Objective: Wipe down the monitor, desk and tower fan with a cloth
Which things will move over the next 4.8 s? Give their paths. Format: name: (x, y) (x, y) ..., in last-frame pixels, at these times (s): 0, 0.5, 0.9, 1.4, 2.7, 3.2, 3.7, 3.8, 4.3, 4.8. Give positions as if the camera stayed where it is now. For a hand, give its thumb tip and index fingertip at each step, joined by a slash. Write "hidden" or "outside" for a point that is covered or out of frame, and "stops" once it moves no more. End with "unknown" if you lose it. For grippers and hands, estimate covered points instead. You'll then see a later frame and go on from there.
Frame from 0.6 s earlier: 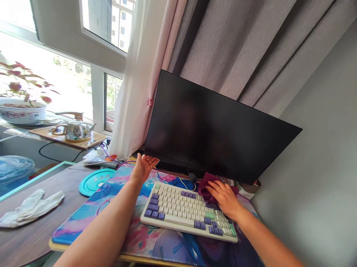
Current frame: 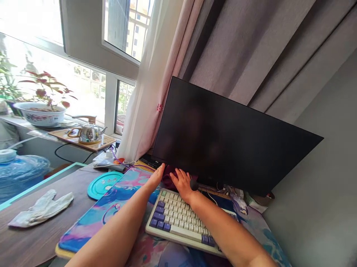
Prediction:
magenta cleaning cloth: (170, 178) (171, 179) (180, 182) (203, 187) (245, 214) (231, 195) (214, 170) (211, 166) (168, 86) (165, 96)
right hand: (177, 181)/(169, 175) (174, 178)/(168, 172) (186, 182)/(179, 178) (211, 189)/(202, 183) (247, 216)/(237, 197) unknown

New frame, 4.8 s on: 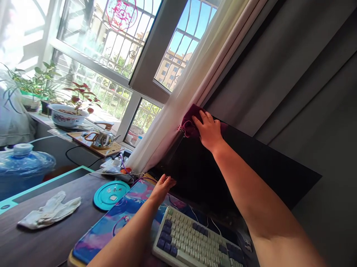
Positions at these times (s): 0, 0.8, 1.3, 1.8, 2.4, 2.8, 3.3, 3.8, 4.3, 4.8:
magenta cleaning cloth: (193, 122) (170, 176) (168, 180) (174, 178) (210, 136) (225, 127) (204, 160) (188, 188) (190, 190) (220, 158)
right hand: (201, 130)/(192, 117) (172, 179)/(166, 172) (170, 184)/(164, 177) (177, 179)/(171, 175) (219, 144)/(210, 133) (229, 136)/(225, 121) (209, 161)/(201, 154) (191, 187)/(184, 185) (190, 190)/(186, 191) (226, 161)/(217, 153)

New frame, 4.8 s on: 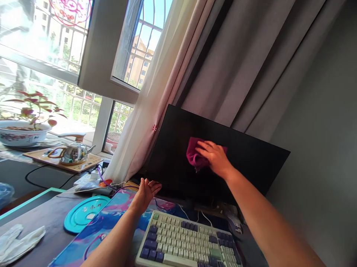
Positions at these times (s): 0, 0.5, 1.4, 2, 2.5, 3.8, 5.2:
magenta cleaning cloth: (198, 154) (218, 129) (193, 191) (192, 196) (221, 154) (212, 198) (258, 140)
right hand: (204, 155)/(194, 149) (221, 139)/(215, 126) (199, 190)/(191, 181) (198, 196)/(189, 189) (227, 159)/(221, 147) (216, 198)/(207, 191) (258, 147)/(261, 133)

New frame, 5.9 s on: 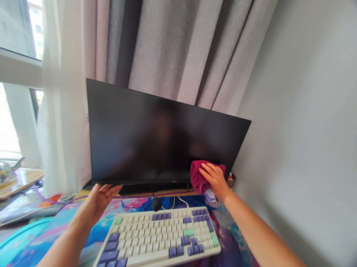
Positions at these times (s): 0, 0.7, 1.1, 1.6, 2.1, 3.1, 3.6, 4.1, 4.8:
magenta cleaning cloth: (201, 176) (210, 170) (233, 126) (239, 138) (224, 182) (145, 184) (99, 201) (143, 195) hidden
black gooseneck microphone: (156, 204) (156, 204) (156, 204) (156, 204) (156, 204) (156, 204) (156, 204) (156, 204) (116, 220)
left hand: (103, 182)/(110, 183) (105, 183)/(113, 184) (103, 182)/(112, 183) (103, 182)/(108, 183) (105, 182)/(106, 185) (88, 185)/(100, 190) (84, 190)/(100, 187) (89, 184)/(104, 185) (124, 196)/(125, 188)
right hand: (207, 176)/(198, 169) (216, 172)/(207, 165) (236, 132)/(235, 118) (239, 145)/(241, 132) (226, 185)/(226, 174) (149, 183)/(139, 180) (104, 206)/(93, 196) (152, 191)/(138, 190) unknown

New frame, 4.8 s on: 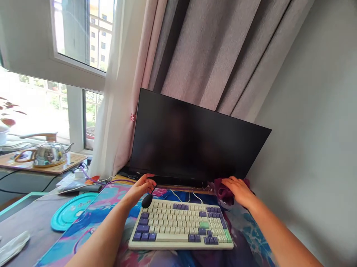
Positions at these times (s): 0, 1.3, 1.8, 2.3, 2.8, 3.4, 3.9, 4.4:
magenta cleaning cloth: hidden (252, 188) (197, 118) (135, 89) (161, 95) (227, 114) (264, 128) (285, 120)
black gooseneck microphone: (147, 201) (164, 191) stops
left hand: (154, 182)/(154, 176) (157, 181)/(159, 177) (141, 174)/(129, 162) (139, 175)/(129, 163) (139, 174)/(128, 162) (140, 173)/(128, 160) stops

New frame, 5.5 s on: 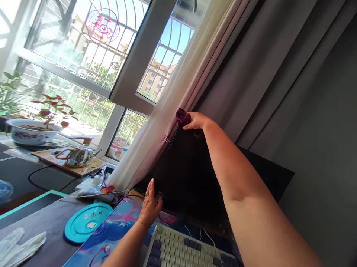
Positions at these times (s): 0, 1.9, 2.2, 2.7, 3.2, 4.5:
magenta cleaning cloth: (184, 118) hidden (246, 128) (182, 118) (196, 121) (301, 175)

